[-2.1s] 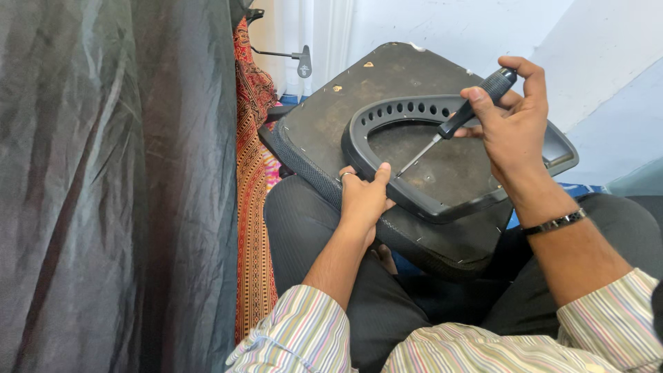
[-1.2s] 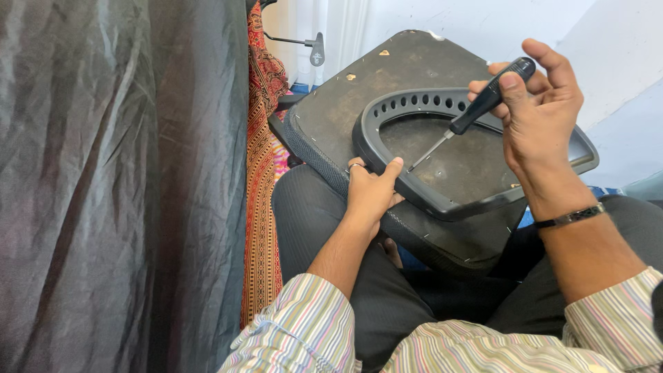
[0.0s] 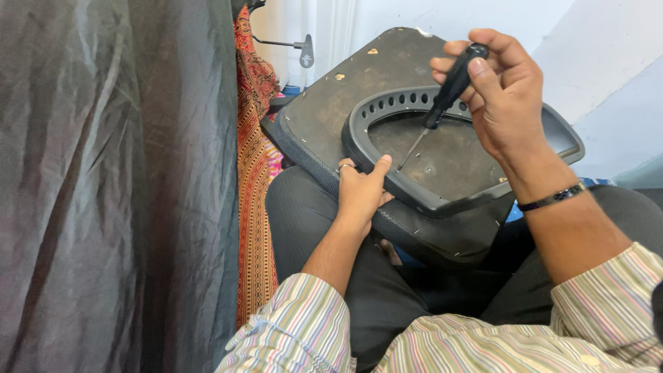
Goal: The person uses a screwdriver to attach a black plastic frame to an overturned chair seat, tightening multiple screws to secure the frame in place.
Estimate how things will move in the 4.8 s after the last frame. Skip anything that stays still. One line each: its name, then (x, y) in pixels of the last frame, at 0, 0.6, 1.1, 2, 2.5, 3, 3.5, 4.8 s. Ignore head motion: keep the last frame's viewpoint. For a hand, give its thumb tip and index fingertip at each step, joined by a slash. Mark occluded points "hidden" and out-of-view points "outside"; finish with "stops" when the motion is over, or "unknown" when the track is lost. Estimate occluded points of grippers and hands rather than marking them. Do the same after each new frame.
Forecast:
black-handled screwdriver: (443, 100) (445, 101) (444, 106) (449, 107) (452, 109) (450, 104) (448, 103) (534, 80)
black plastic frame with holes: (418, 96) (417, 95) (419, 97) (422, 96) (422, 96) (421, 96) (420, 96) (445, 94)
small screw: (399, 169) (399, 169) (399, 169) (399, 169) (399, 169) (399, 169) (399, 169) (446, 141)
left hand: (387, 157)/(356, 158) (384, 156)/(361, 158) (377, 161)/(353, 168) (378, 161)/(349, 169) (379, 159)/(350, 167) (378, 160)/(349, 167) (378, 156)/(350, 162) (445, 145)/(447, 134)
right hand: (477, 63)/(473, 43) (487, 51)/(479, 37) (480, 60)/(477, 45) (491, 58)/(487, 43) (491, 57)/(488, 36) (494, 63)/(480, 37) (481, 61)/(481, 36) (592, 32)/(611, 5)

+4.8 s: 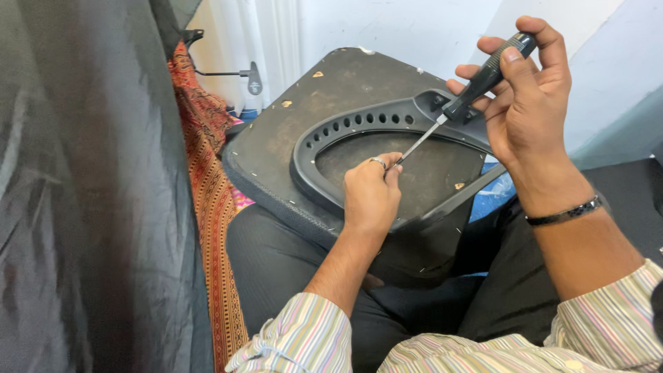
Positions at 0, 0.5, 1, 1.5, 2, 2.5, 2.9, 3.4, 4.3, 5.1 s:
black-handled screwdriver: (467, 97) (493, 101) (528, 61) (448, 107) (405, 120) (398, 124) (400, 124) (406, 130) (397, 125) (396, 126)
black plastic frame with holes: (388, 114) (388, 114) (386, 115) (405, 126) (387, 131) (405, 133) (407, 134) (386, 131) (407, 132) (409, 132)
left hand: (397, 166)/(397, 154) (383, 158)/(381, 157) (311, 157)/(271, 145) (323, 171)/(338, 175) (338, 178)/(335, 178) (337, 178)/(335, 177) (337, 179)/(336, 178) (335, 175)/(336, 174) (333, 177)/(336, 176) (338, 176)/(340, 180)
right hand: (509, 51)/(522, 24) (538, 57)/(553, 32) (510, 62)/(527, 29) (467, 68)/(493, 30) (411, 90)/(443, 60) (423, 91)/(432, 75) (443, 79)/(435, 75) (437, 82)/(435, 87) (437, 74)/(437, 65) (435, 82)/(434, 70)

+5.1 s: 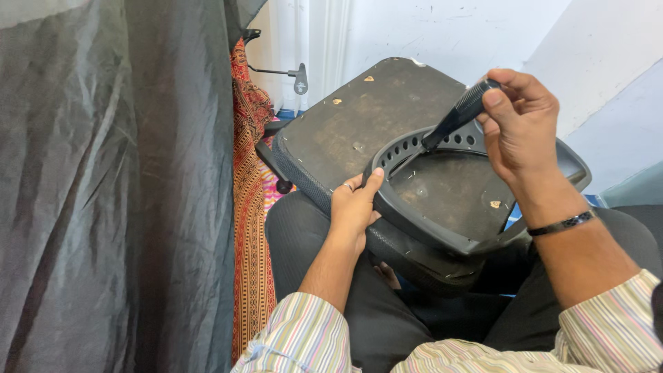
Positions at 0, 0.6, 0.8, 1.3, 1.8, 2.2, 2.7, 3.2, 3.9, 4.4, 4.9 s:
black-handled screwdriver: (444, 127) (443, 124) (441, 126) (450, 122) (449, 120) stops
left hand: (378, 172)/(377, 177) (380, 173)/(367, 175) (387, 157)/(356, 133) (446, 144)/(441, 118) (444, 141)/(440, 125) (441, 147)/(435, 125) (449, 138)/(449, 112) (441, 143)/(436, 113) (445, 140)/(429, 112) (441, 132)/(431, 104) (445, 139)/(425, 108)
right hand: (489, 89)/(490, 77) (487, 88)/(489, 72) (488, 84)/(483, 74) (486, 91)/(485, 77) (477, 93)/(464, 71) (476, 97)/(471, 68) (483, 95)/(481, 67) (476, 95)/(471, 67) (474, 92)/(473, 65) (479, 91)/(477, 68) (470, 91)/(474, 60)

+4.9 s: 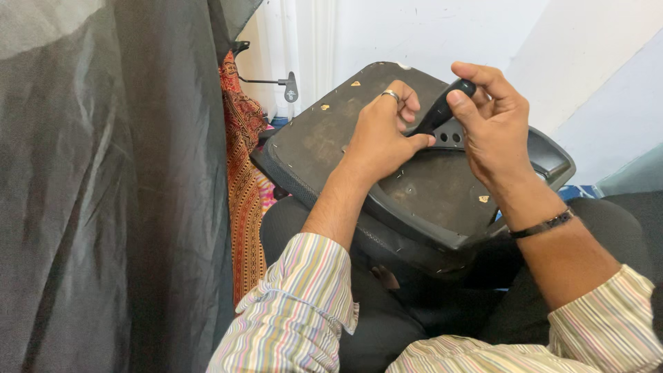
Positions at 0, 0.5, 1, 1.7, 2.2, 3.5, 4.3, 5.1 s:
black-handled screwdriver: (433, 118) (430, 117) (428, 114) (431, 120) (462, 164) (404, 166) (439, 145) (439, 124)
black plastic frame with holes: (449, 138) (448, 137) (449, 138) (438, 138) (417, 137) (441, 133) (419, 136) (390, 144)
left hand: (432, 140)/(411, 110) (431, 138)/(416, 111) (429, 129)/(401, 113) (369, 169)/(345, 173) (369, 168)/(346, 172) (372, 167)/(352, 170) (362, 156)/(370, 166) (418, 200)/(391, 209)
right hand: (453, 93)/(456, 63) (458, 99)/(455, 68) (445, 94)/(451, 69) (455, 96)/(466, 62) (427, 127)/(422, 124) (389, 175)/(393, 173) (424, 154)/(424, 150) (413, 114)/(426, 121)

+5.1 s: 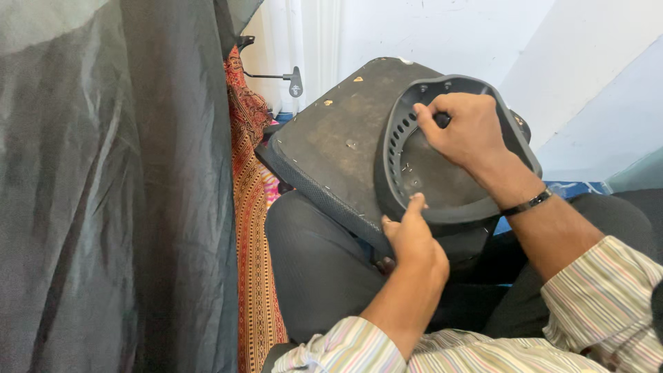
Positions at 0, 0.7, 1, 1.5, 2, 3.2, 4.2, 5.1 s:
black-handled screwdriver: (441, 120) (435, 189) (483, 189) (469, 114) (455, 112) (461, 115) (453, 115) (452, 115)
black plastic frame with holes: (392, 140) (391, 167) (386, 164) (388, 168) (386, 167) (388, 166) (385, 172) (384, 172)
left hand: (419, 197)/(392, 206) (390, 181)/(413, 201) (403, 176)/(407, 183) (403, 181)/(406, 182) (403, 183)/(405, 187) (402, 183)/(409, 187) (399, 187)/(405, 192) (404, 184)/(402, 187)
right hand: (415, 109)/(429, 117) (418, 216)/(428, 200) (438, 182)/(433, 139) (479, 82)/(498, 48) (463, 84)/(480, 52) (490, 62)/(490, 60) (492, 70)/(481, 57) (489, 62)/(481, 50)

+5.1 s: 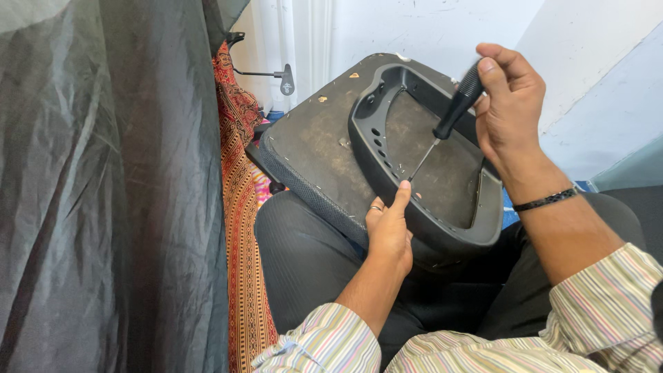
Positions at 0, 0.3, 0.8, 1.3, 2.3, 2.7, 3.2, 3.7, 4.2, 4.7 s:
black-handled screwdriver: (453, 114) (450, 112) (476, 93) (484, 99) (528, 100) (532, 104) (492, 102) (443, 117) (427, 121) (417, 123)
black plastic frame with holes: (383, 171) (384, 172) (386, 169) (384, 166) (404, 194) (385, 183) (396, 206) (411, 219) stops
left hand: (403, 184)/(401, 186) (405, 184)/(403, 187) (408, 184)/(404, 188) (417, 190)/(383, 192) (421, 132)/(408, 106) (370, 124)/(352, 121) (347, 151)/(358, 167) (370, 181)/(368, 185) stops
right hand: (491, 61)/(483, 49) (486, 64)/(480, 47) (520, 38)/(515, 22) (536, 47)/(533, 31) (587, 55)/(586, 37) (587, 57)/(587, 39) (532, 58)/(540, 39) (467, 75)/(474, 57) (446, 77)/(452, 59) (433, 87)/(431, 59)

